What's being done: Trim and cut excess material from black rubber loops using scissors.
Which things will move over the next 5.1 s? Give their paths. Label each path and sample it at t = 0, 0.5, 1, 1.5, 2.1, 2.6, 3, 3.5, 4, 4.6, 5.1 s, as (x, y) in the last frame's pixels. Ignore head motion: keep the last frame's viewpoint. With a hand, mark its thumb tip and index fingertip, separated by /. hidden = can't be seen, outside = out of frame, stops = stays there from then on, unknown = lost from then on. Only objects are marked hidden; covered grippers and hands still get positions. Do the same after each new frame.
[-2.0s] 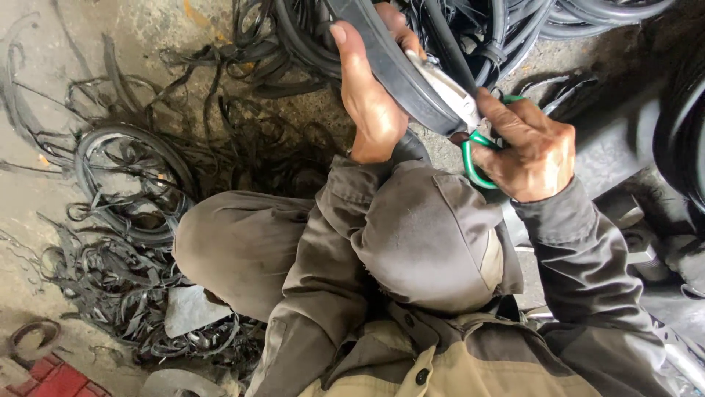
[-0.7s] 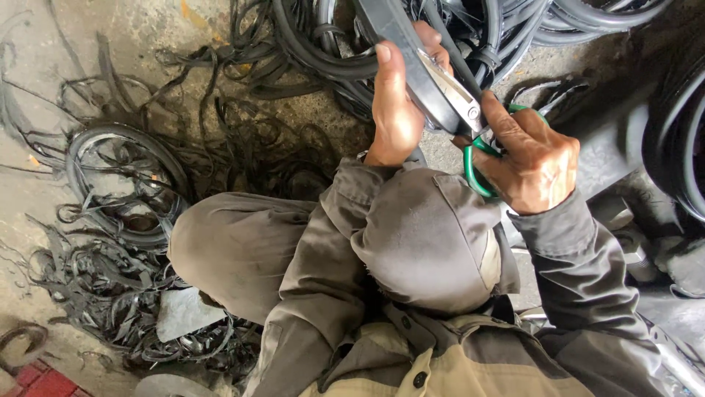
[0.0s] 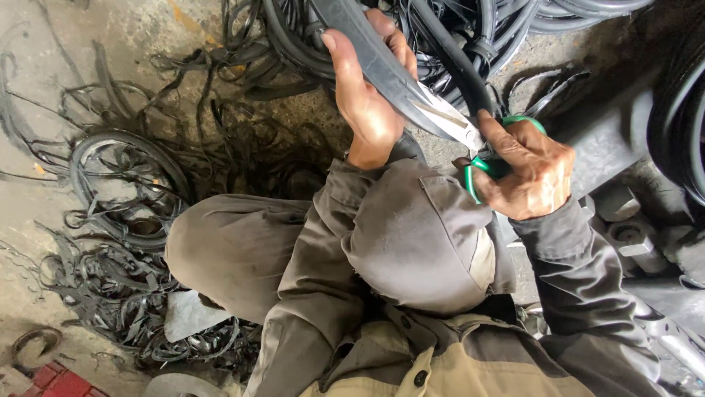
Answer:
green-handled scissors: (470, 137) (463, 129) (466, 125) (497, 126) (492, 146) (488, 127) (499, 148) (537, 148) (513, 145) (522, 132) (517, 143)
black rubber loop: (397, 64) (398, 65) (404, 66) (440, 64) (432, 66) (438, 62) (433, 72) (433, 56) (452, 44) (468, 37) (464, 38)
left hand: (324, 45)/(389, 27) (342, 53)/(408, 45) (352, 56)/(416, 46) (397, 47)/(438, 36) (385, 52)/(436, 47) (410, 65)/(450, 71) (418, 71)/(446, 30) (425, 111)/(446, 28) (459, 102)/(461, 29) (480, 140)/(496, 84) (474, 129)/(493, 60)
right hand: (466, 162)/(484, 113) (456, 156)/(476, 103) (457, 152)/(476, 96) (479, 154)/(515, 97) (493, 169)/(508, 120) (463, 157)/(504, 101) (485, 168)/(512, 120) (506, 168)/(554, 119) (485, 170)/(527, 114) (486, 164)/(541, 106) (481, 169)/(534, 113)

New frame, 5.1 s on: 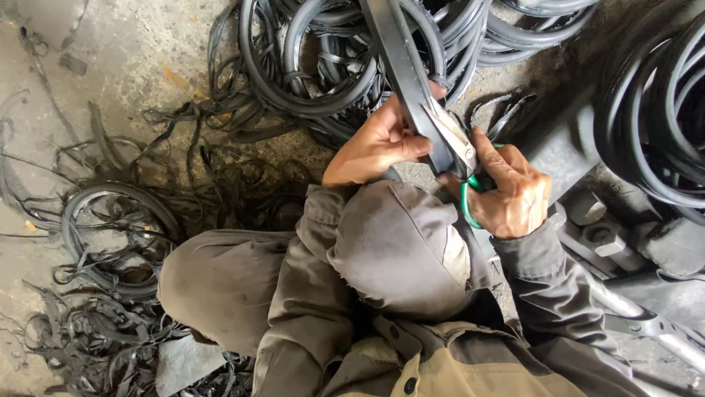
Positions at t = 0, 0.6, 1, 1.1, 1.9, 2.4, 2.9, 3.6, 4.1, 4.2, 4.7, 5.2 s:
green-handled scissors: (468, 156) (480, 134) (455, 90) (453, 76) (480, 68) (445, 80) (424, 127) (442, 153) (430, 143) (430, 143) (433, 132) (440, 127)
black rubber loop: (408, 75) (335, 77) (342, 76) (349, 71) (364, 79) (408, 54) (343, 78) (353, 77) (359, 75) (359, 76) (376, 72) (381, 69)
left hand: (428, 146)/(434, 90) (242, 79)/(270, 42) (296, 77)/(301, 55) (309, 75)/(316, 54) (326, 113)/(344, 96) (326, 180)/(380, 139) (279, 64)/(354, 41) (294, 69)/(354, 48) (300, 70)/(360, 51) (300, 69)/(359, 50) (325, 69)/(371, 43) (345, 67)/(388, 50)
right hand: (442, 181)/(477, 129) (447, 162)/(485, 112) (428, 108)/(458, 69) (427, 96)/(456, 56) (458, 108)/(467, 47) (401, 154)/(401, 120) (412, 174)/(410, 120) (443, 183)/(447, 134) (426, 174)/(432, 125) (428, 174)/(432, 124) (431, 168)/(436, 113) (432, 168)/(446, 113)

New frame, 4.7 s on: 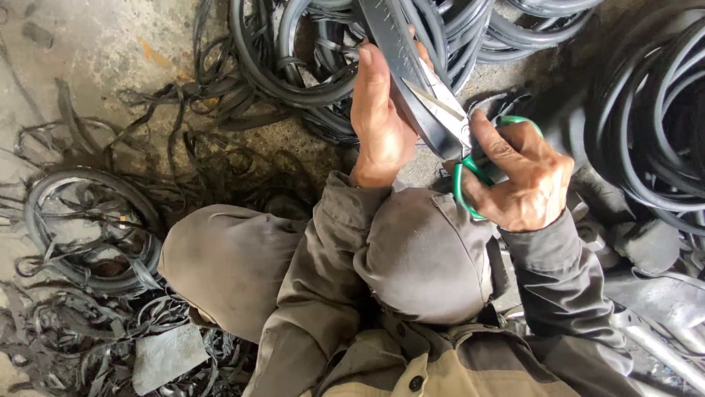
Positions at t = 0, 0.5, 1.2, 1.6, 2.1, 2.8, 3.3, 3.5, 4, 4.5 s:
green-handled scissors: (465, 133) (472, 128) (486, 122) (494, 136) (490, 121) (503, 157) (502, 145) (503, 140) (492, 157) (521, 172)
black rubber loop: (410, 66) (419, 64) (433, 60) (443, 65) (440, 63) (453, 82) (452, 80) (455, 81) (448, 81) (434, 38)
left hand: (358, 58)/(406, 34) (383, 59)/(425, 44) (411, 68)/(436, 46) (423, 76)/(450, 60) (432, 92)/(452, 65) (454, 114)/(467, 66) (470, 133)/(481, 95) (470, 137)/(480, 106) (452, 106)/(462, 41) (461, 136)/(477, 68)
right hand: (457, 169)/(473, 115) (457, 169)/(482, 115) (473, 159)/(500, 110) (475, 171)/(511, 119) (474, 161)/(502, 109) (487, 186)/(518, 139) (483, 178)/(515, 131) (484, 176)/(518, 127) (479, 185)/(510, 141) (496, 182)/(545, 149)

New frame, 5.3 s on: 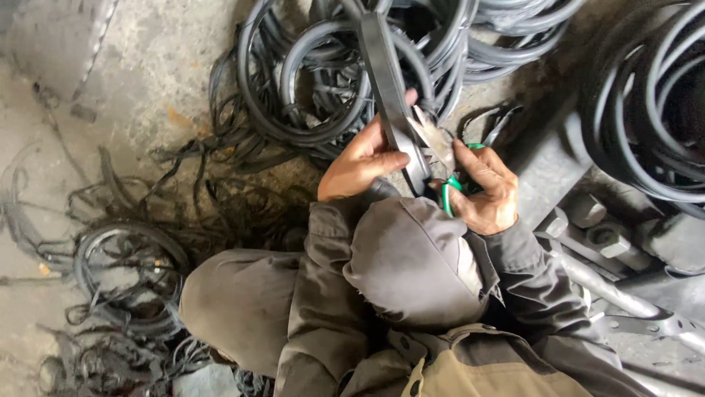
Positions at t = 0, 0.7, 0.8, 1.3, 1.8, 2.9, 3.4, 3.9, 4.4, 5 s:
green-handled scissors: (447, 159) (485, 149) (482, 148) (490, 148) (454, 166) (438, 163) (438, 162) (432, 150) (464, 145) (478, 121)
black rubber loop: (392, 99) (388, 108) (389, 105) (377, 91) (373, 90) (376, 89) (382, 97) (380, 98) (418, 96) (417, 94)
left hand: (410, 163)/(411, 98) (394, 145)/(401, 89) (395, 146)/(403, 91) (408, 183)/(426, 137) (416, 157)/(414, 103) (415, 165)/(422, 110) (417, 167)/(423, 113) (411, 171)/(419, 116) (429, 157)/(439, 118) (374, 117)/(351, 89)
right hand: (436, 185)/(456, 143) (465, 165)/(487, 129) (463, 164)/(484, 130) (469, 165)/(491, 131) (446, 188)/(463, 145) (426, 187)/(445, 142) (433, 182)/(446, 134) (422, 185)/(441, 133) (426, 186)/(460, 123) (455, 136)/(493, 102)

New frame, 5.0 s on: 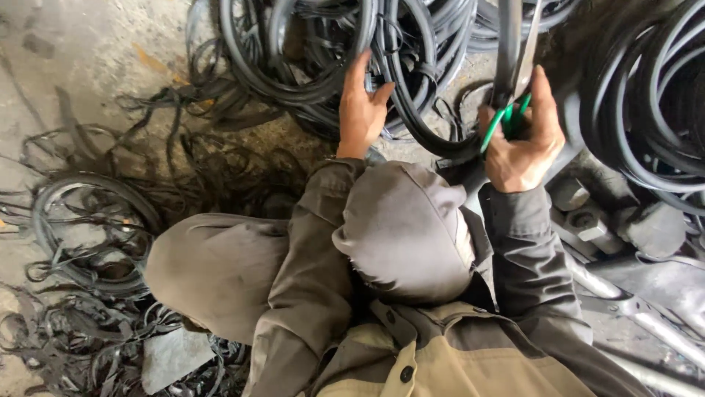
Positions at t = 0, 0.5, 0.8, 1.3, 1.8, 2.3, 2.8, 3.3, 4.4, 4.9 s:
green-handled scissors: (515, 94) (507, 114) (601, 119) (647, 168) outside outside outside outside (670, 19) (664, 10)
black rubber loop: (449, 55) (454, 50) (498, 39) (580, 80) outside outside (683, 69) (622, 66) (557, 31) (560, 30)
left hand: (395, 80)/(372, 45) (384, 79)/(396, 36) (404, 71)/(400, 70) outside (75, 84)/outside outside (434, 17)/(430, 4) (459, 43)/(461, 26) (479, 38)/(475, 40) (479, 76)/(438, 60)
right hand: (485, 109)/(538, 71) (473, 134)/(532, 82) (545, 127)/(597, 90) (677, 170)/(672, 153) outside outside outside outside outside outside

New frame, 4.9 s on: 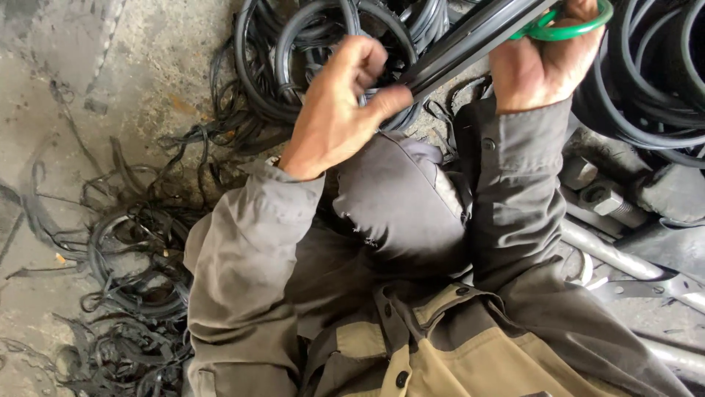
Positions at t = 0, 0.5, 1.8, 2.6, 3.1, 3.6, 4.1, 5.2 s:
green-handled scissors: (556, 20) (534, 74) (413, 128) (396, 120) (403, 119) (397, 121) (410, 114) (418, 98)
black rubber loop: (468, 44) (418, 56) (315, 94) (311, 87) (313, 90) (313, 89) (319, 88) (330, 87)
left hand: (402, 81)/(376, 77) (341, 80)/(346, 46) (278, 87)/(314, 70) (280, 86)/(313, 68) (284, 87)/(317, 67) (282, 85)/(313, 65) (288, 83)/(321, 63) (318, 77)/(359, 59)
right hand: outside/(591, 15) (548, 28)/(533, 27) (429, 153)/(418, 115) (409, 149)/(397, 108) (417, 140)/(412, 101) (406, 147)/(398, 106) (420, 144)/(410, 102) (423, 122)/(427, 81)

